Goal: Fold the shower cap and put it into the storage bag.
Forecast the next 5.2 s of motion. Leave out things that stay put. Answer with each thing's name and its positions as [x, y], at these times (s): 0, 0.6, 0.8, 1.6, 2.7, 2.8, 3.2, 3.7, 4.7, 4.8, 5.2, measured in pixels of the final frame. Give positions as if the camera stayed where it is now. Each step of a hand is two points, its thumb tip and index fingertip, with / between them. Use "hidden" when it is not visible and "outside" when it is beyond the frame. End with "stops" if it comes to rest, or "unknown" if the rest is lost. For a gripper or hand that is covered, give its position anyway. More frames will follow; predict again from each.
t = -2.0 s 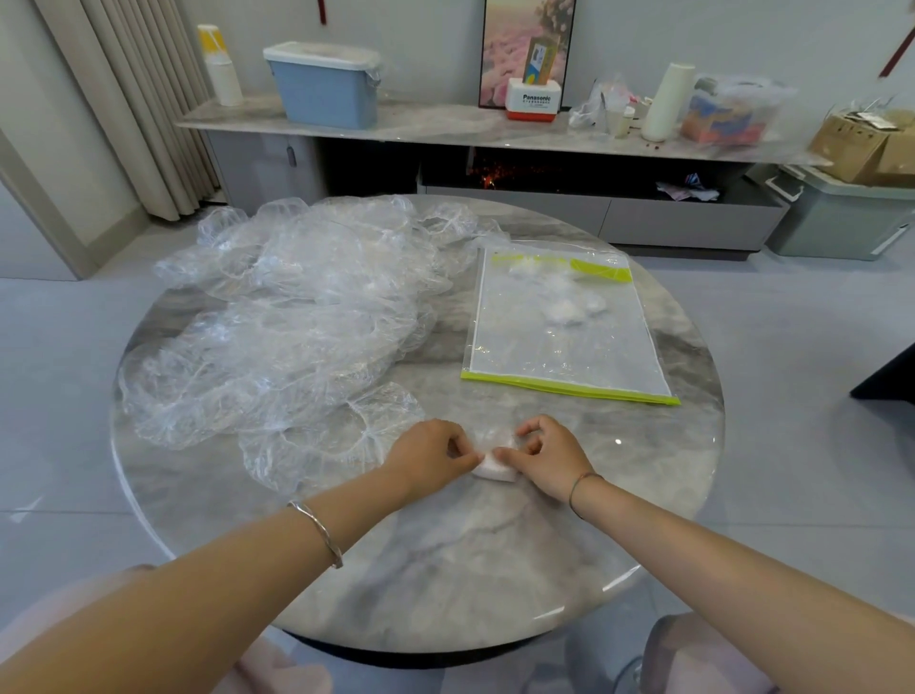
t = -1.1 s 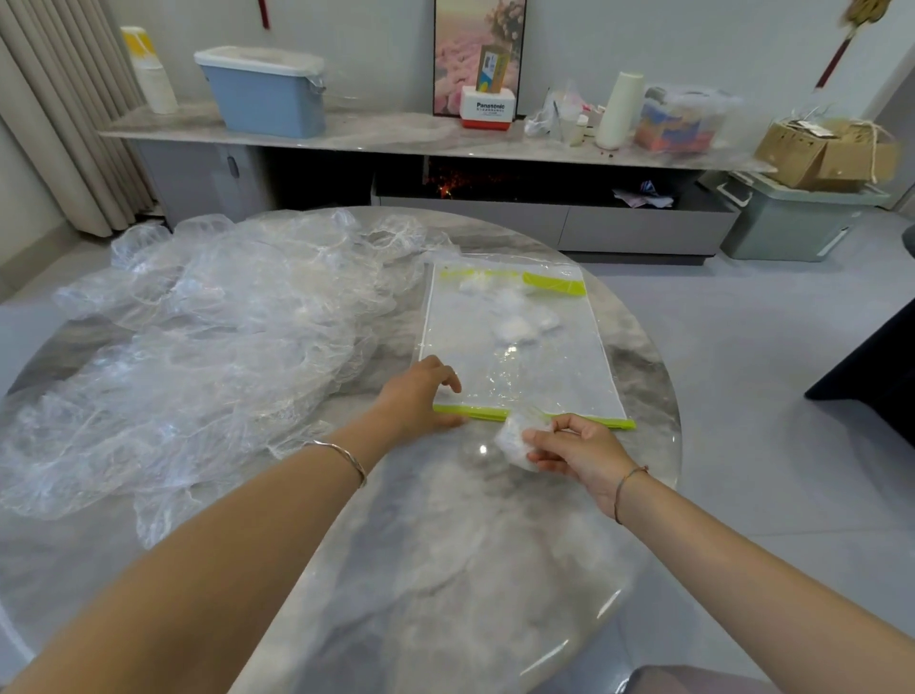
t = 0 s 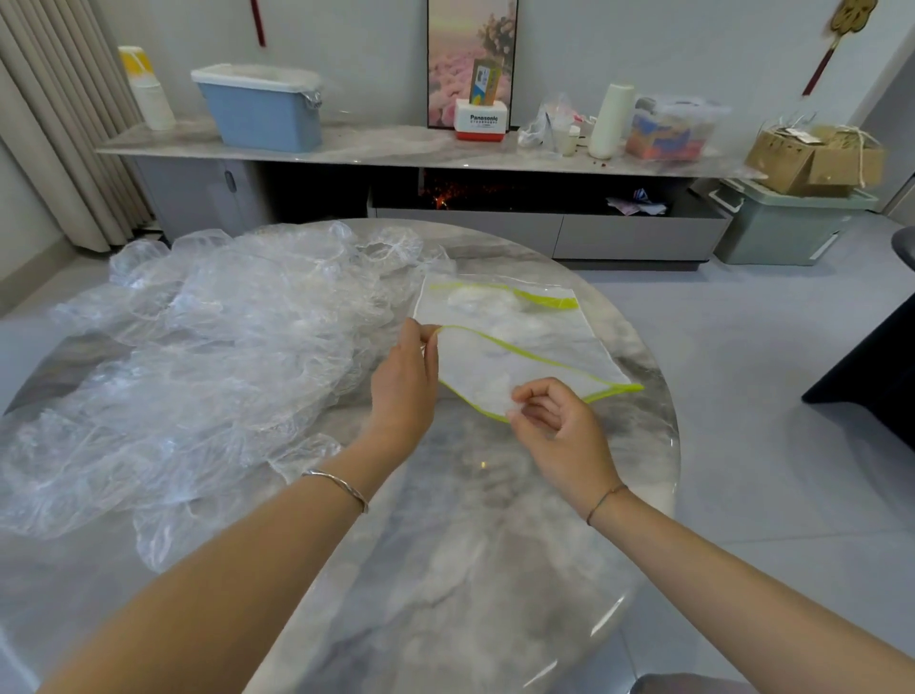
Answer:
clear plastic shower cap: [509, 396] [503, 350] stops
clear plastic shower cap: [222, 508] [222, 508] [222, 508] [338, 515] [387, 533] [389, 545] [384, 550] [358, 553] [382, 522] [383, 529] [379, 533]
clear storage bag with green zipper: [518, 343] [518, 351] [515, 351] [503, 355] stops
left hand: [435, 334]/[427, 341] [447, 341]/[443, 351] [443, 368]/[435, 368] [402, 625]/[409, 546] [385, 502]/[396, 464] [408, 532]/[420, 478] [401, 553]/[411, 476] [366, 624]/[377, 483] [361, 506]/[354, 479] [387, 514]/[392, 464] [388, 577]/[414, 491]
right hand: [509, 410]/[514, 400] [471, 383]/[474, 362] [469, 431]/[469, 398] [453, 531]/[397, 483] [443, 485]/[448, 456] [424, 507]/[425, 467] [425, 555]/[423, 473] [410, 591]/[393, 510] [445, 502]/[457, 495] [442, 500]/[455, 491] [416, 519]/[408, 494]

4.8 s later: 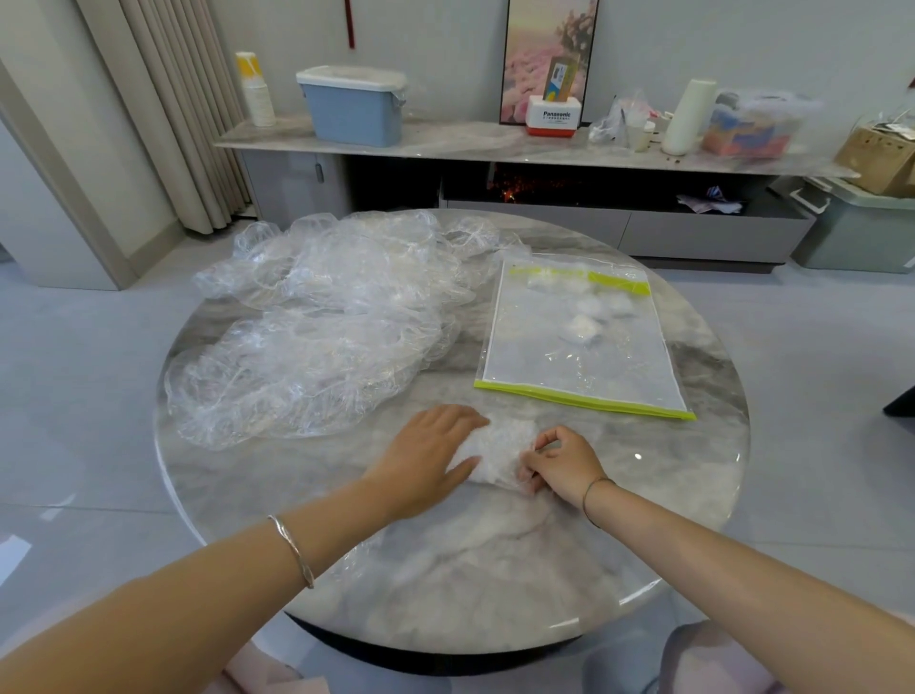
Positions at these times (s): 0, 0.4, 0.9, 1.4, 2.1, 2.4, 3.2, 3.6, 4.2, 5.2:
clear plastic shower cap: [496, 454] [497, 453] [495, 462] [485, 462] [501, 460] [489, 450] [481, 467] [486, 467] [597, 390] [599, 365]
clear storage bag with green zipper: [580, 335] [580, 335] [580, 335] [580, 335] [580, 335] [580, 335] [580, 335] [580, 335] [580, 335] [616, 325]
left hand: [484, 454]/[485, 417] [488, 502]/[499, 444] [480, 485]/[479, 470] [473, 454]/[456, 451] [481, 502]/[496, 450] [474, 461]/[481, 444] [472, 453]/[443, 472] [483, 442]/[475, 438] [542, 380]/[533, 358] [564, 294]/[552, 304]
right hand: [523, 455]/[535, 448] [506, 463]/[498, 444] [511, 487]/[509, 462] [506, 454]/[527, 474] [528, 451]/[554, 448] [522, 446]/[507, 437] [485, 450]/[504, 463] [491, 454]/[501, 451] [604, 393]/[619, 389] [589, 365]/[585, 359]

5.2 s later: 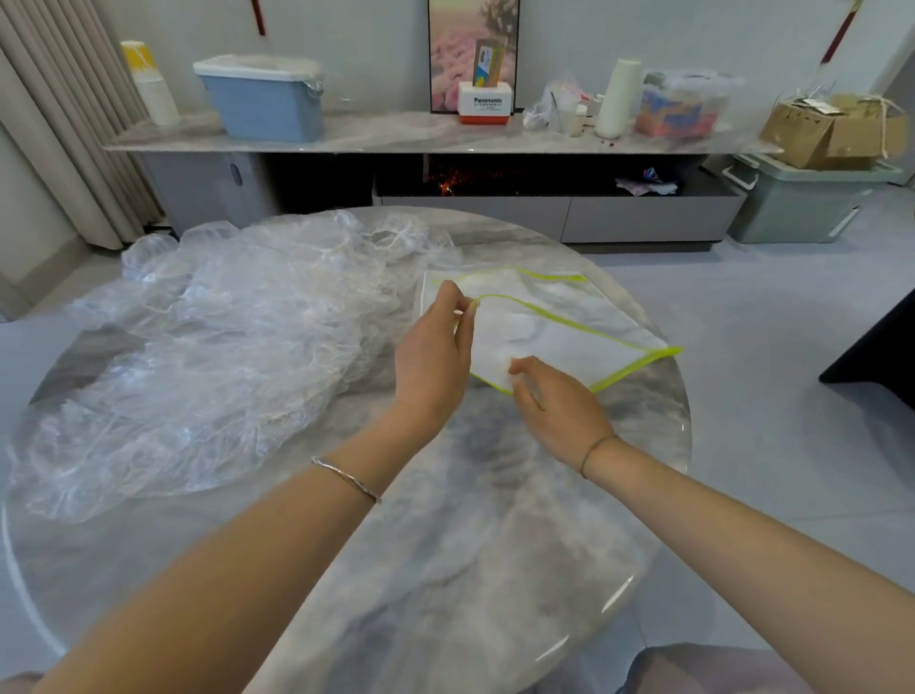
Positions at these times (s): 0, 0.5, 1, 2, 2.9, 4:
clear plastic shower cap: [526, 375] [507, 351] [503, 327] stops
clear plastic shower cap: hidden hidden hidden [312, 377] [385, 481] [390, 490]
clear storage bag with green zipper: [540, 329] [510, 344] [497, 324] stops
left hand: [474, 302]/[464, 314] [455, 300]/[448, 318] [361, 390]/[334, 350] [316, 356]/[319, 360] [329, 505]/[340, 514] [365, 532]/[381, 456]
right hand: [515, 376]/[512, 369] [470, 372]/[479, 348] [476, 464]/[472, 433] [413, 449]/[412, 414] [440, 517]/[444, 482] [413, 506]/[413, 454]

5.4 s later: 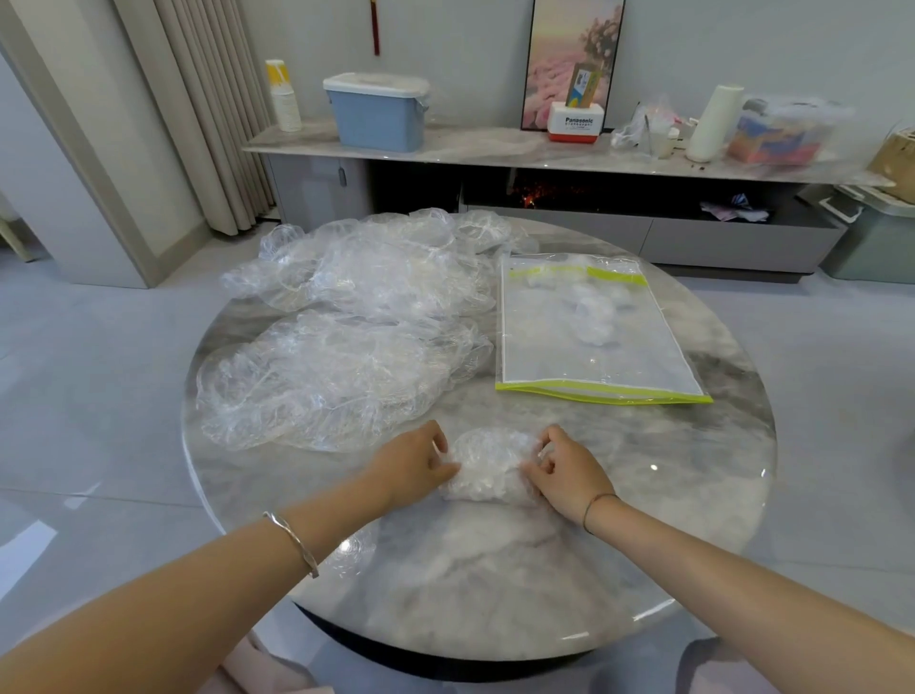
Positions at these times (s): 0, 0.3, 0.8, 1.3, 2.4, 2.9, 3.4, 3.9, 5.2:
clear plastic shower cap: [490, 465] [503, 465] [505, 474] [501, 460] [511, 468] [486, 454] [487, 471] [488, 448] [626, 365]
clear storage bag with green zipper: [590, 326] [590, 326] [590, 326] [590, 326] [590, 326] [590, 326] [590, 326] [590, 326] [630, 331]
left hand: [459, 459]/[445, 451] [503, 496]/[498, 441] [496, 505]/[488, 475] [482, 470]/[480, 457] [497, 499]/[494, 465] [455, 485]/[482, 451] [475, 467]/[463, 483] [478, 439]/[463, 446] [582, 290]/[572, 300]
right hand: [525, 463]/[537, 455] [515, 452]/[508, 438] [501, 498]/[506, 440] [515, 484]/[507, 470] [542, 450]/[543, 442] [502, 500]/[485, 468] [495, 457]/[503, 469] [491, 444]/[506, 444] [623, 371]/[619, 359]

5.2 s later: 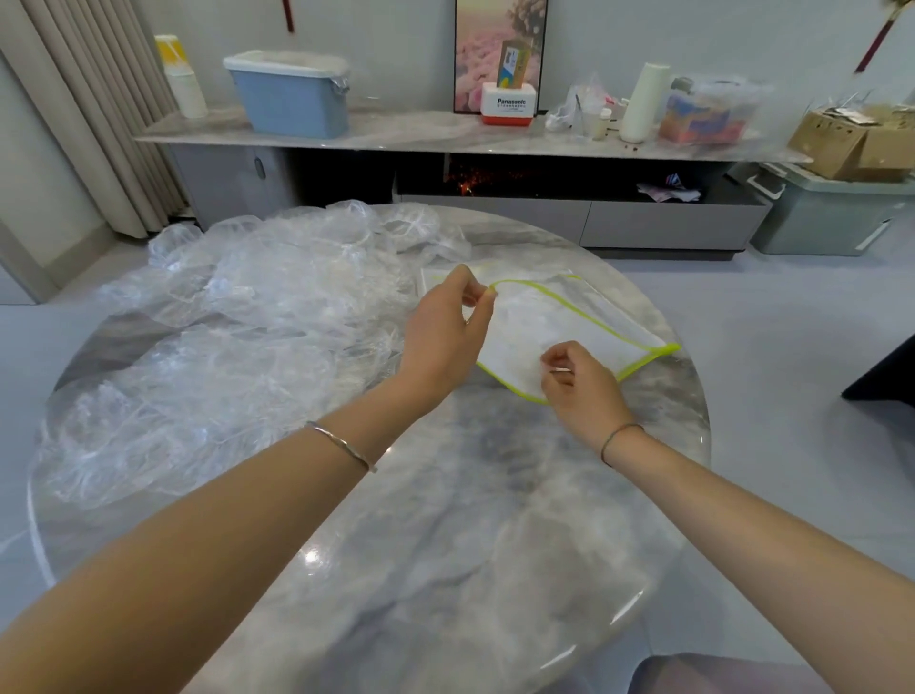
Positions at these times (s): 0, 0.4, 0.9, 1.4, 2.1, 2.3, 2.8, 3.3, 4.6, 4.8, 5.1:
clear plastic shower cap: [548, 368] [527, 348] [509, 332] stops
clear plastic shower cap: hidden hidden hidden [279, 402] [325, 435] [373, 463] [409, 479] [419, 485] [413, 484] [417, 474] [416, 486]
clear storage bag with green zipper: [550, 329] [531, 347] [505, 342] stops
left hand: [490, 289]/[482, 301] [476, 298]/[465, 319] [442, 375]/[425, 349] [249, 393]/[266, 392] [343, 468]/[347, 455] [373, 529]/[382, 521] [369, 530]/[371, 491] [368, 488]/[360, 429] [343, 519]/[394, 474] [359, 530]/[378, 483] [371, 501]/[357, 517]
right hand: [547, 373]/[543, 360] [497, 364]/[509, 341] [482, 455]/[483, 412] [437, 463]/[437, 434] [414, 476]/[405, 411] [425, 509]/[385, 466] [468, 500]/[463, 513] [471, 468]/[482, 434] [438, 544]/[412, 518] [442, 503]/[443, 524] [467, 493]/[461, 490]

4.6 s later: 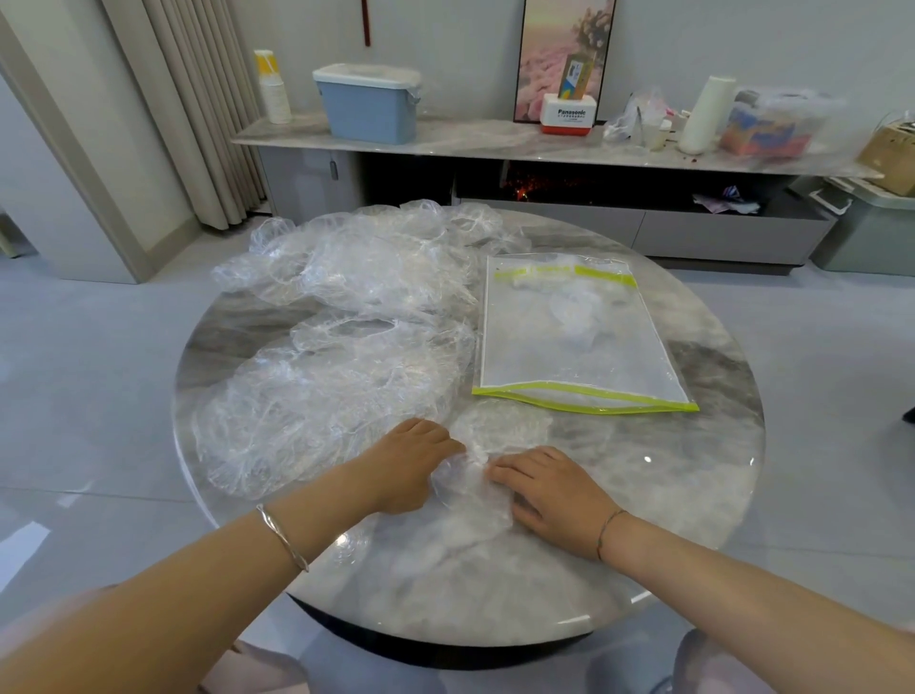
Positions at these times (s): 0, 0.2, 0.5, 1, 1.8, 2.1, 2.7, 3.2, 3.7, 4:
clear plastic shower cap: [490, 448] [494, 439] [492, 450] [478, 456] [487, 456] [485, 465] [503, 466] [491, 456] [484, 453] [489, 466]
left hand: [430, 471]/[472, 439] [444, 482]/[457, 446] [453, 460]/[441, 472] [450, 455]/[448, 437] [459, 478]/[458, 469] [461, 452]/[447, 458] [486, 505]/[498, 446] [481, 472]/[489, 449] [464, 478]/[473, 461] [476, 461]/[456, 484]
right hand: [513, 499]/[488, 478] [517, 465]/[517, 483] [536, 461]/[532, 457] [496, 493]/[482, 447] [501, 486]/[505, 457] [508, 466]/[541, 475] [512, 462]/[536, 459] [516, 468]/[506, 459] [490, 474]/[492, 461] [492, 462]/[508, 452]

